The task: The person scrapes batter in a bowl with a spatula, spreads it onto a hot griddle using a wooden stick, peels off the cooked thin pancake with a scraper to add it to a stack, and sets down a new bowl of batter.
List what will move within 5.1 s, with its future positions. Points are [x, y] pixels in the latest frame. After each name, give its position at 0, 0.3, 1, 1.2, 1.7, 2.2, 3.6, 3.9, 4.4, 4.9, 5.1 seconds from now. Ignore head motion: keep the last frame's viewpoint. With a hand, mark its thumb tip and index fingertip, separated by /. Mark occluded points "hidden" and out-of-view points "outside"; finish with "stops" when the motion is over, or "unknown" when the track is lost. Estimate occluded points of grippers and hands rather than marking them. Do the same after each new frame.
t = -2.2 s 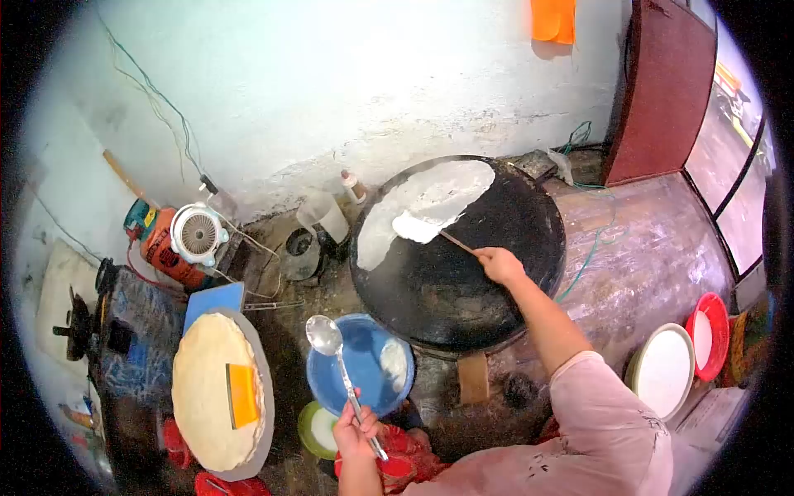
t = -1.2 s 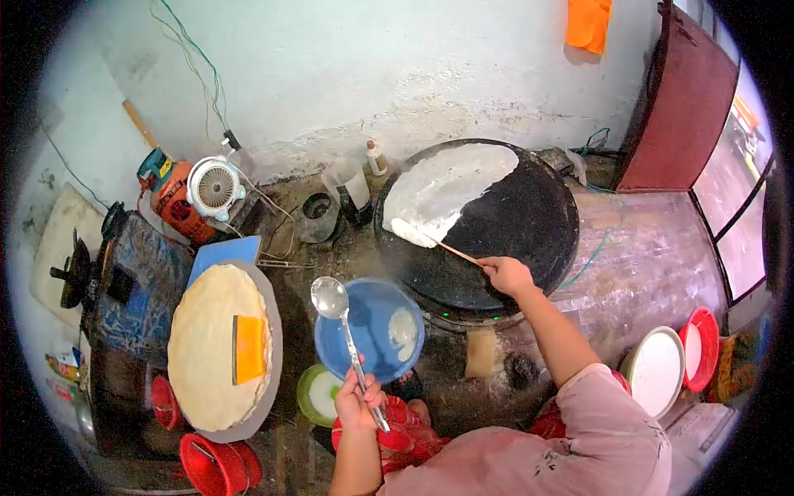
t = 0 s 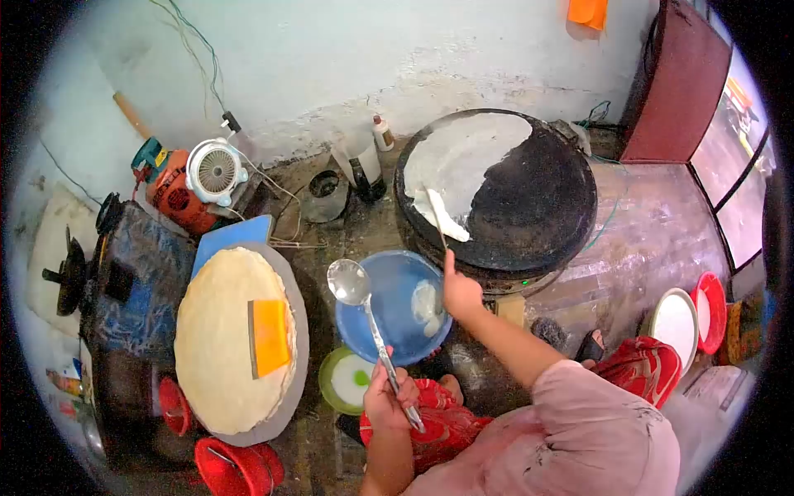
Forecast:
metal ladle: [372, 325] [371, 325] [381, 331] [382, 327] [403, 324] [411, 318] [440, 280] [448, 270] [446, 268] [442, 261] [443, 262]
long wooden spreading stick: [440, 232] [438, 248] [472, 263] [509, 259] [528, 247] [567, 233] [577, 176] [578, 153] [569, 148] [566, 131] [582, 147]
left hand: [379, 367]/[387, 350] [377, 367]/[386, 350] [383, 368]/[394, 351] [383, 366]/[393, 350] [400, 358]/[413, 343] [406, 350]/[420, 337] [438, 308]/[447, 296] [447, 299]/[457, 295] stops
right hand: [451, 286]/[455, 251] [445, 299]/[446, 266] [486, 316]/[489, 281] [514, 318]/[523, 283] [539, 310]/[541, 279] [585, 284]/[583, 260] [604, 202]/[596, 190] [603, 175]/[594, 167] [592, 165]/[581, 152] [582, 152]/[575, 142] [597, 165]/[588, 159]

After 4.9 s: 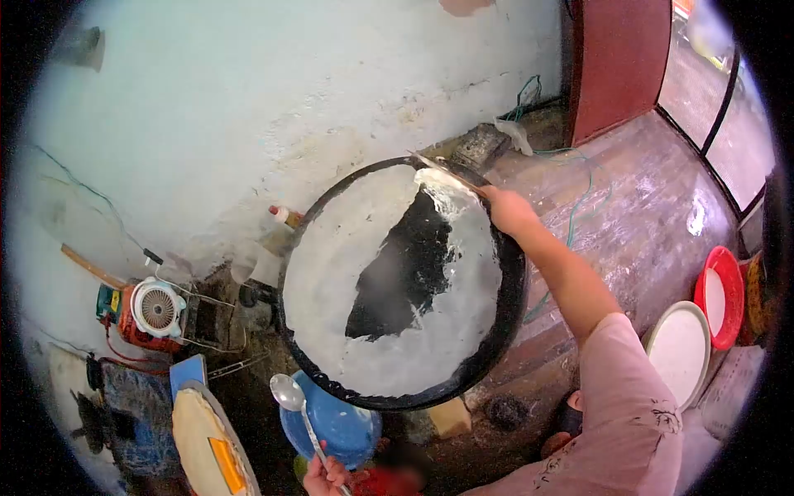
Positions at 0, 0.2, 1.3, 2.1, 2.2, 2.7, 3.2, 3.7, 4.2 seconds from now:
metal ladle: [308, 424] [304, 429] [296, 457] [291, 463] [291, 465] [290, 469] [291, 466] [295, 460] [298, 457]
long wooden spreading stick: [457, 179] [482, 201] [423, 268] [389, 332] [410, 350] [404, 343] [436, 325] [440, 324] [507, 264]
left hand: [312, 458]/[322, 460] [312, 463]/[321, 465] [303, 481]/[308, 470] [301, 486]/[305, 477] [298, 486]/[305, 477] [298, 489]/[304, 480] [299, 485]/[305, 476] [303, 482]/[309, 471] [304, 481]/[312, 471]
right hand: [489, 203]/[476, 189] [511, 224]/[497, 216] [458, 287]/[457, 279] [441, 340]/[437, 331] [462, 351]/[458, 339] [456, 377]/[441, 359] [477, 367]/[465, 348] [491, 357]/[481, 339] [525, 290]/[520, 275]

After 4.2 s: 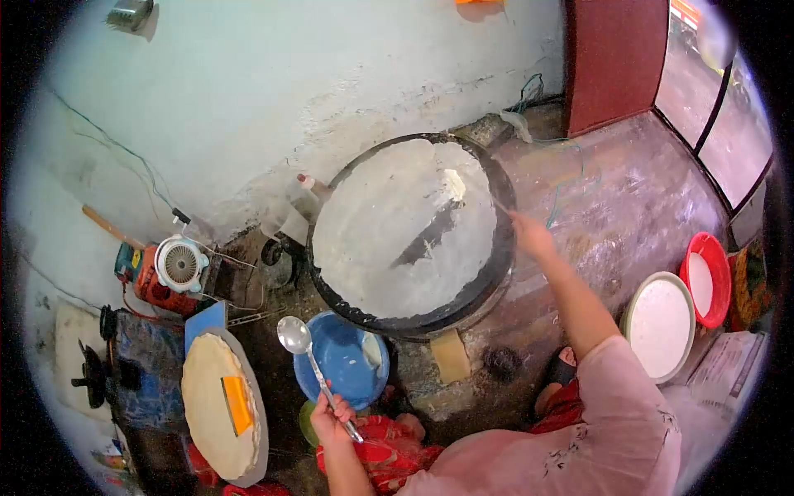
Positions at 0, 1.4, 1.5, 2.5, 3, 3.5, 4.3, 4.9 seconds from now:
metal ladle: [316, 368] [320, 379] [326, 384] [379, 324] [292, 365] [315, 403] stops
long wooden spreading stick: [499, 206] [447, 281] [484, 278] [415, 318] [460, 312] [405, 373] [429, 305] [456, 233]
left hand: [318, 394]/[326, 383] [326, 409]/[332, 397] [330, 415]/[337, 402] [392, 344]/[399, 340] [293, 396]/[309, 376] [311, 409]/[320, 409] [299, 411]/[305, 413] [363, 360]/[374, 350]
right hand: [513, 226]/[509, 216] [485, 297]/[480, 288] [500, 292]/[493, 284] [437, 342]/[435, 332] [464, 333]/[467, 318] [451, 398]/[449, 384] [469, 360]/[472, 335] [477, 279]/[479, 254]

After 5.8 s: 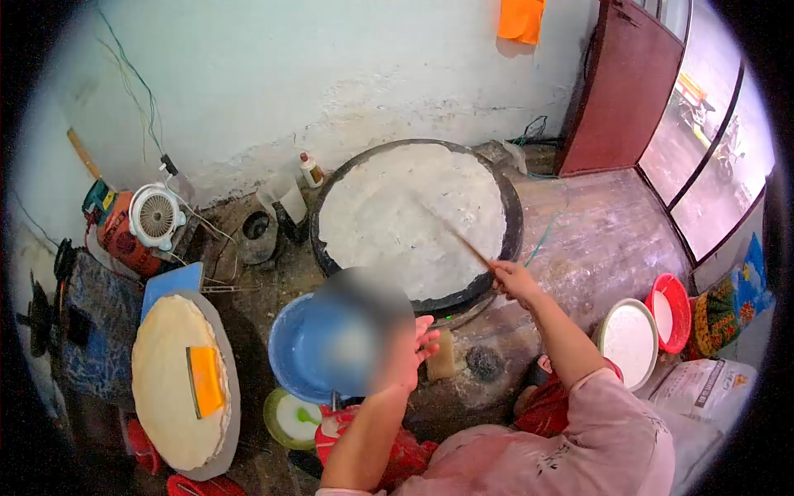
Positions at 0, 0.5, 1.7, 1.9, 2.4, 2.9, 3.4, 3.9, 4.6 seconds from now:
long wooden spreading stick: [462, 239] [460, 226] [427, 269] [420, 245] [381, 225] [395, 229] [414, 287] [346, 366] [300, 404]
left hand: [419, 324]/[426, 319] [420, 330]/[428, 323] [422, 338]/[431, 332] [418, 339]/[428, 332] [411, 334]/[421, 325] [406, 333]/[417, 323] [416, 340]/[427, 332] [268, 402]/[263, 394] [332, 452]/[332, 453]
right hand: [501, 266]/[493, 258] [481, 265]/[480, 255] [473, 310]/[466, 298] [451, 279]/[446, 269] [399, 245]/[395, 237] [410, 254]/[403, 250] [455, 333]/[450, 322] [413, 390]/[398, 368] [316, 401]/[317, 394]

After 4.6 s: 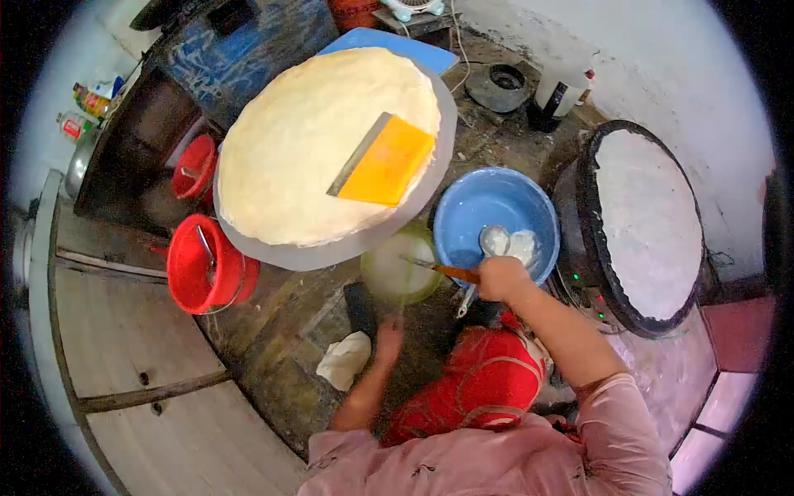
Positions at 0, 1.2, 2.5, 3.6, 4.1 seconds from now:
long wooden spreading stick: [455, 272] [466, 282] [513, 242] stops
orange scraper with metal edge: [383, 161] [383, 161] [383, 161] [607, 355] [680, 343]
green plastic spoon: hidden [393, 277] [392, 312] stops
left hand: [406, 325]/[401, 325] [383, 312]/[380, 315] [437, 272]/[420, 238] [603, 389]/[617, 376] [576, 393]/[583, 358]
right hand: [485, 287]/[488, 280] [498, 294]/[480, 282] [527, 304]/[538, 284] [646, 377]/[664, 360] [684, 349]/[692, 345]

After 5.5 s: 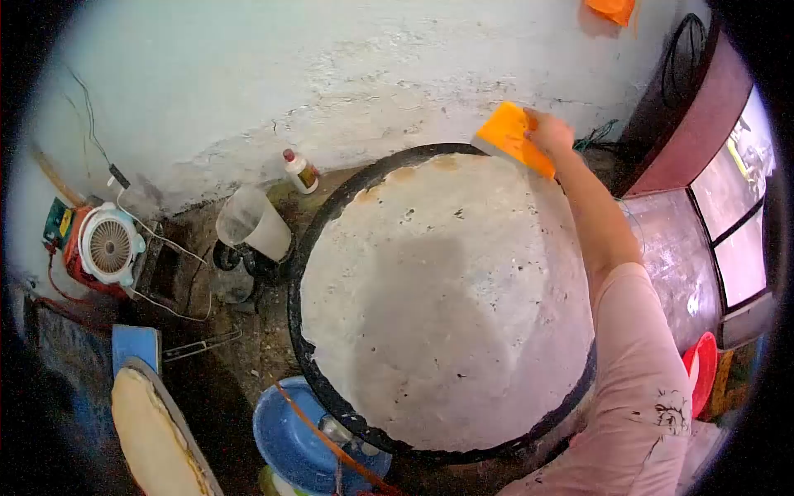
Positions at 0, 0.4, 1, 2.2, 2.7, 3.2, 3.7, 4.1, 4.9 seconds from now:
orange scraper with metal edge: hidden hidden [367, 472] [545, 456] outside [345, 442] outside [462, 493] [495, 470]
large thin pancake: [449, 300] [449, 300] [449, 300] [449, 300] [449, 300] [449, 300] [449, 300] [456, 279] [482, 296]

